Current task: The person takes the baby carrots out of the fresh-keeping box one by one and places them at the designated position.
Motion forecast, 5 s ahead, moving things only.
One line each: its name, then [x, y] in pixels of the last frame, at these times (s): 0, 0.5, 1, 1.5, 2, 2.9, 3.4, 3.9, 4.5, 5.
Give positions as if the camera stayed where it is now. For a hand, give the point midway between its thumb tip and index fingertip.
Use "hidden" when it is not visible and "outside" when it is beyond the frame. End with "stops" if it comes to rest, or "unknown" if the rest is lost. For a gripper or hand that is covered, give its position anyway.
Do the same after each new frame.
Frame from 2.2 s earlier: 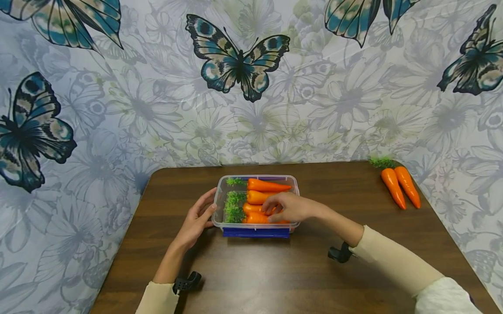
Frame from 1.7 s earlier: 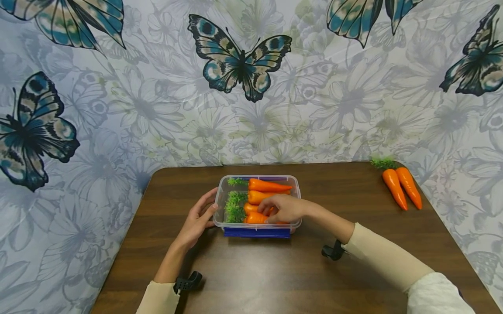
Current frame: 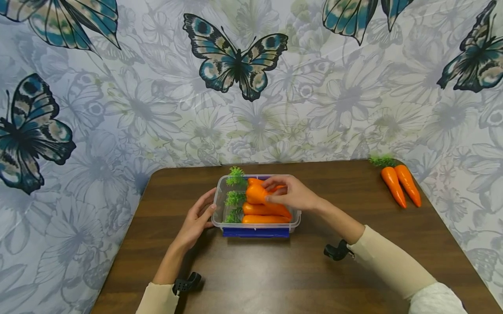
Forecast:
orange toy carrot with green leaves: [266, 199] [270, 192] [283, 188] [301, 185] [316, 184] [342, 186] [354, 188] [365, 186] [374, 184] [377, 186]
right hand: [257, 193] [262, 186] [275, 180] [295, 176] [310, 174] [337, 177] [350, 178] [361, 177] [369, 176] [373, 178]

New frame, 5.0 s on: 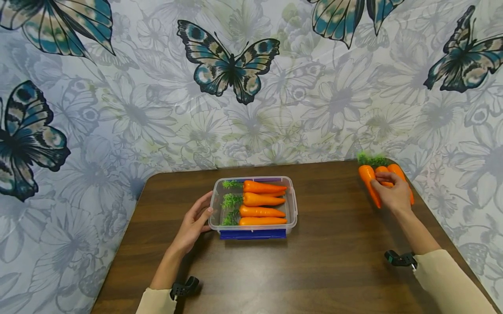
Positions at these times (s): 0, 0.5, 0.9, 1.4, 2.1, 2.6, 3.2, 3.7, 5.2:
right hand: [367, 177] [369, 183] [367, 186] [366, 177] [367, 175] [366, 176] [368, 175] [363, 173] [284, 184]

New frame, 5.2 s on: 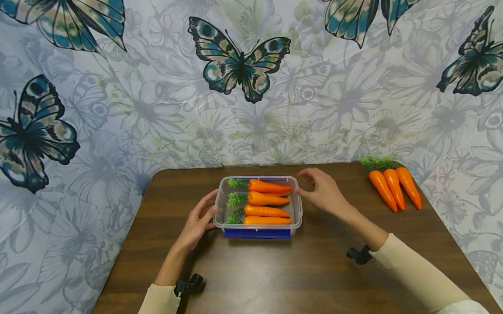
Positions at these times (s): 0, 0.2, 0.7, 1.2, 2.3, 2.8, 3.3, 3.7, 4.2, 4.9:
orange toy carrot with green leaves: [266, 200] [266, 200] [266, 200] [265, 199] [265, 203] [264, 201] [265, 196] [269, 193] [276, 190] [291, 187]
right hand: [290, 184] [284, 185] [267, 192] [259, 199] [257, 204] [255, 200] [256, 194] [260, 190] [268, 186] [285, 180]

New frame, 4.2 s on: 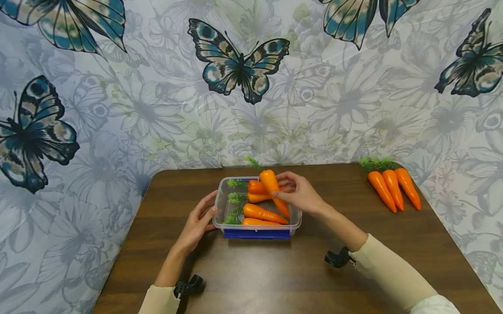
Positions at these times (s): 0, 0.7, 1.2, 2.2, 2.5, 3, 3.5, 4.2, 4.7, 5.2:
orange toy carrot with green leaves: [275, 191] [290, 187] [303, 189] [331, 195] [338, 197] [349, 197] [359, 196] [365, 194] stops
right hand: [268, 186] [284, 181] [298, 181] [325, 188] [333, 189] [344, 190] [353, 189] [358, 188] [365, 186] [362, 184]

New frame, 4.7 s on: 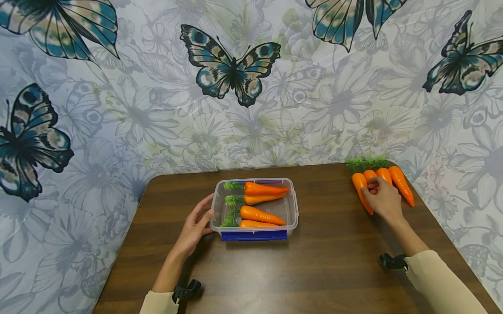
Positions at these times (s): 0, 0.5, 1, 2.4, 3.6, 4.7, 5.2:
right hand: [359, 185] [356, 183] [331, 180] [259, 189] [249, 195] [250, 186] [260, 181]

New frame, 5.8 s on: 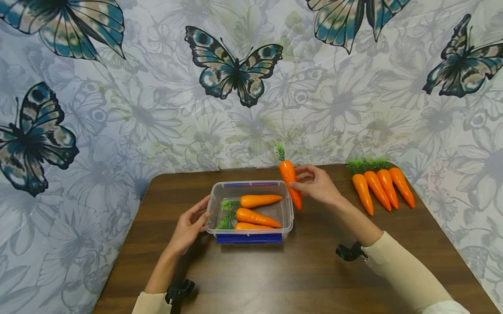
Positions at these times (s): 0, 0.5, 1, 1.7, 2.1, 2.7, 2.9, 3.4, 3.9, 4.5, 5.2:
dark orange toy carrot with green leaves: [292, 182] [307, 184] [322, 190] [337, 195] [342, 197] [348, 197] [351, 197] [351, 197] [347, 193] stops
right hand: [285, 178] [301, 179] [317, 184] [330, 189] [335, 191] [342, 194] [345, 194] [344, 194] [328, 191] [293, 191] [259, 204]

